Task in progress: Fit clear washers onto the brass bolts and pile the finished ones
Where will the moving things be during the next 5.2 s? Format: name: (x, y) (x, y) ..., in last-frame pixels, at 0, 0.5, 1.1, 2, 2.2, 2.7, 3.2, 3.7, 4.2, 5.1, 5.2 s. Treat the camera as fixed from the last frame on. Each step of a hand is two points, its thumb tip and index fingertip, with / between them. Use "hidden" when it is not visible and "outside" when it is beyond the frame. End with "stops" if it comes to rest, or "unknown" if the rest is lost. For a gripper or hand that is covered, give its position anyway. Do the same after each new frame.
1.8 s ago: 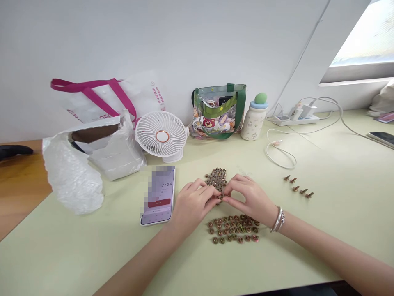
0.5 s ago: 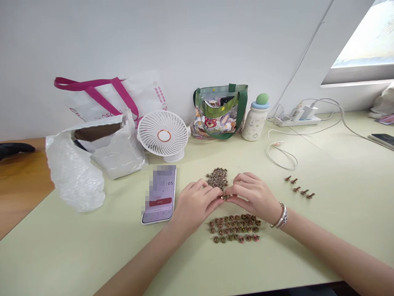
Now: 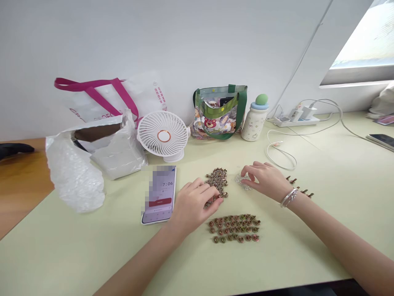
brass bolt: (224, 197) (223, 196) (259, 217) (262, 232) stops
brass bolt: hidden hidden hidden hidden (225, 180) (223, 190) (221, 194) (222, 195) stops
left hand: (220, 198)/(216, 200) (221, 199)/(220, 197) (219, 199)/(222, 200) (218, 199)/(221, 200) (218, 199)/(220, 200) (222, 197)/(219, 191) (218, 195)/(215, 195) stops
right hand: (243, 179)/(244, 178) (228, 197)/(228, 200) (266, 214)/(266, 218) (232, 183)/(231, 181) (229, 182)/(229, 183) (227, 189)/(228, 190) (224, 195)/(222, 194) (225, 196)/(225, 194) (225, 197)/(227, 197) (226, 195)/(228, 197) (229, 191)/(232, 193)

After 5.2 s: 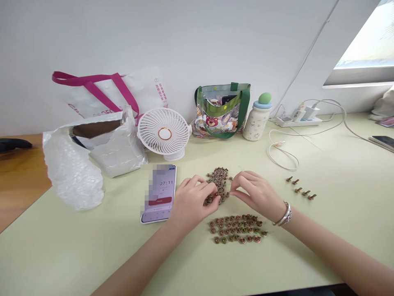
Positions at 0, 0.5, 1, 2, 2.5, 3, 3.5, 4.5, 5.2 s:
brass bolt: (221, 197) (223, 197) (225, 196) (240, 214) stops
right hand: (231, 191)/(234, 193) (241, 179)/(240, 180) (231, 195)/(229, 195) (240, 201)/(239, 204) (233, 192)/(230, 194) (230, 196)/(229, 196) (228, 200)/(227, 198) (235, 189)/(232, 186) (236, 194)/(234, 195)

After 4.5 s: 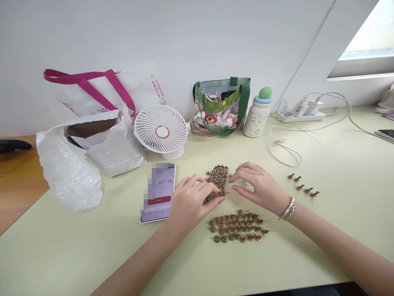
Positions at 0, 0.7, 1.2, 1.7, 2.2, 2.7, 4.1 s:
brass bolt: (224, 194) (232, 194) (233, 212) stops
right hand: (234, 187)/(232, 184) (236, 192)/(234, 193) (237, 208)/(235, 212) (229, 192)/(226, 193) (229, 191)/(228, 192) (226, 198)/(226, 195) (236, 181)/(236, 179)

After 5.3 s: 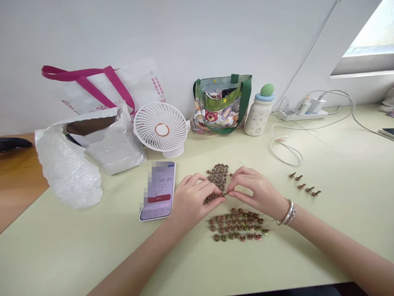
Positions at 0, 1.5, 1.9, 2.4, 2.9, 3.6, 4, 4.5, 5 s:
brass bolt: (225, 194) (227, 212) stops
left hand: (224, 198)/(218, 196) (218, 192)/(217, 195) (222, 196)/(221, 192) (220, 194)/(218, 195) (221, 195)/(217, 197) (225, 197)/(218, 197) (223, 195)/(219, 194) (222, 194)/(217, 194) (220, 192)/(217, 193)
right hand: (230, 194)/(230, 194) (227, 195)/(226, 198) (231, 192)/(228, 192) (227, 198)/(227, 194) (229, 198)/(229, 198) (229, 195)/(228, 194) (228, 198)/(225, 190) (232, 189)/(231, 189) (235, 186)/(233, 182)

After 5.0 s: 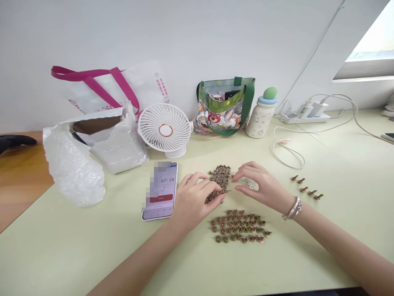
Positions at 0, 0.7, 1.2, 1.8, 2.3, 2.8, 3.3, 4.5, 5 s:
brass bolt: (225, 192) (234, 194) (248, 211) hidden hidden (249, 210) stops
right hand: (238, 187)/(236, 183) (241, 193)/(242, 196) (255, 206)/(255, 212) (236, 196)/(234, 196) (240, 193)/(239, 198) (249, 208)/(248, 209) (246, 205)/(246, 209) (230, 195)/(229, 191) (230, 194)/(227, 191)

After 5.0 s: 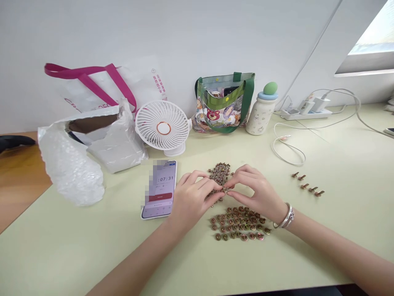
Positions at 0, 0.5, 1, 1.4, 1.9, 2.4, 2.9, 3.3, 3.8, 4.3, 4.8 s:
brass bolt: (225, 190) (225, 191) (225, 190) (225, 190) (228, 194) (252, 206) (253, 208) (253, 208) (253, 208) hidden hidden
brass bolt: hidden hidden hidden hidden hidden hidden hidden (227, 178) (225, 187) (225, 191) (226, 192)
right hand: (229, 192)/(226, 189) (232, 191)/(228, 191) (241, 178)/(241, 176) (233, 191)/(231, 188) (235, 192)/(234, 193) (259, 202)/(259, 206) (250, 193)/(245, 194) (234, 181)/(229, 179) (233, 186)/(230, 187) (228, 195)/(228, 192) (231, 193)/(228, 191)

